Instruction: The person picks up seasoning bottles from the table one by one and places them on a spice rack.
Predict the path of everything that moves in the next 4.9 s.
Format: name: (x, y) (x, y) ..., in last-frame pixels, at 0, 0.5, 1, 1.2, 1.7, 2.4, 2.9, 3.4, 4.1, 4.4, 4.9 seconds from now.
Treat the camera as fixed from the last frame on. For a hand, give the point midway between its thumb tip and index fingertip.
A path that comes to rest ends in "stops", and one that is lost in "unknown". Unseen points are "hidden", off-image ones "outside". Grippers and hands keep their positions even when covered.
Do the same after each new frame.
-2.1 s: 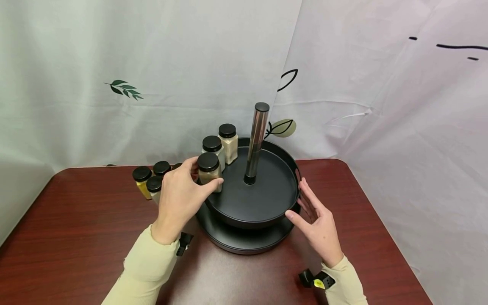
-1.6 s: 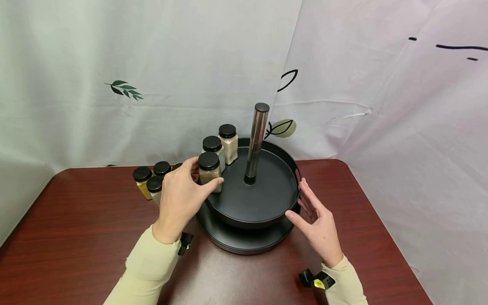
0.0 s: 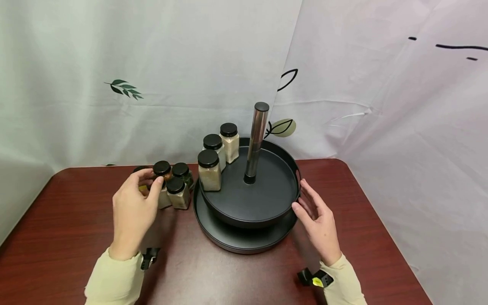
off-white seasoning bottle: (162, 197) (162, 197) (162, 197) (162, 197) (162, 197) (156, 194) (156, 196) (156, 198) (151, 198) (148, 197) (143, 193)
left hand: (149, 174) (141, 182) (147, 186) (147, 187) (147, 188) (146, 192) (147, 196) (149, 197) (143, 197) (140, 194) (136, 189)

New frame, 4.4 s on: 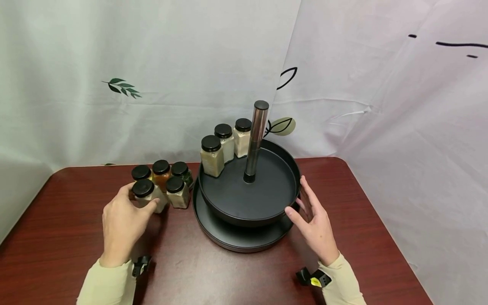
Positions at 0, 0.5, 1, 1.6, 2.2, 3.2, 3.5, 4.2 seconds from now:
off-white seasoning bottle: (149, 196) (145, 191) (147, 186) (159, 177) (178, 168) (202, 166) (205, 166) (210, 170)
left hand: (139, 193) (136, 188) (139, 184) (150, 174) (169, 165) (195, 164) (198, 163) (203, 167)

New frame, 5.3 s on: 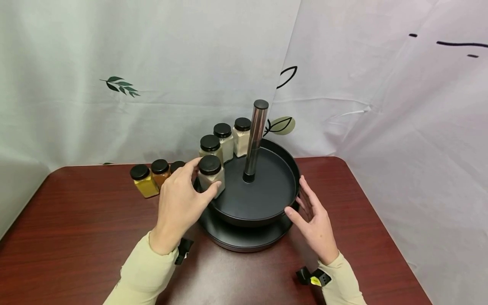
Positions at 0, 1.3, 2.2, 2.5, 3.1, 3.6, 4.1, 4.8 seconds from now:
left hand: (205, 173) (161, 171) (136, 173) (133, 171) (133, 173) (136, 176) stops

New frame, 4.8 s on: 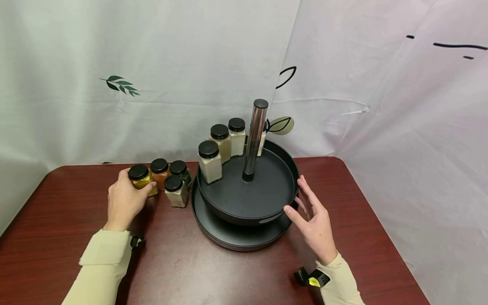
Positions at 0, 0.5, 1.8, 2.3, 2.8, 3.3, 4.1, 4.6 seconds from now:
yellow seasoning bottle: (142, 180) (139, 180) (139, 166) (151, 165) (171, 167) (198, 174) (214, 181) (216, 184)
left hand: (135, 178) (131, 179) (134, 166) (146, 165) (166, 167) (194, 173) (212, 179) (214, 183)

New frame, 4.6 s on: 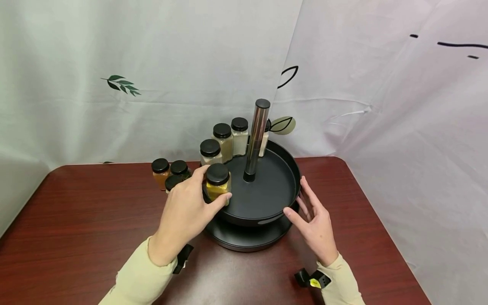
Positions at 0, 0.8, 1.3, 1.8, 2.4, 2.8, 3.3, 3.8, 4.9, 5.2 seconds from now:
left hand: (215, 183) (214, 184) (200, 179) (165, 173) (161, 174) (164, 179) (166, 182) (169, 186) (168, 191) (166, 192)

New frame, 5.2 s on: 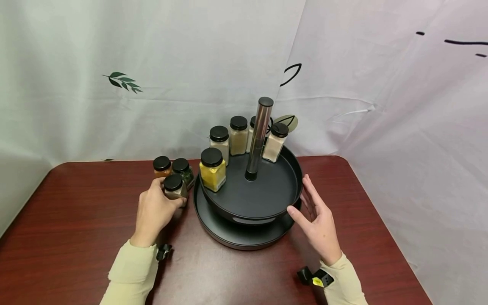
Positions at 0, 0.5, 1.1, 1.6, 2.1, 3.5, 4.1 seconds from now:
gray-brown seasoning bottle: (175, 190) (169, 185) (163, 177) (164, 178) (178, 181) (230, 188) (234, 192)
left hand: (168, 190) (163, 184) (159, 178) (161, 180) (176, 183) (229, 188) (233, 193)

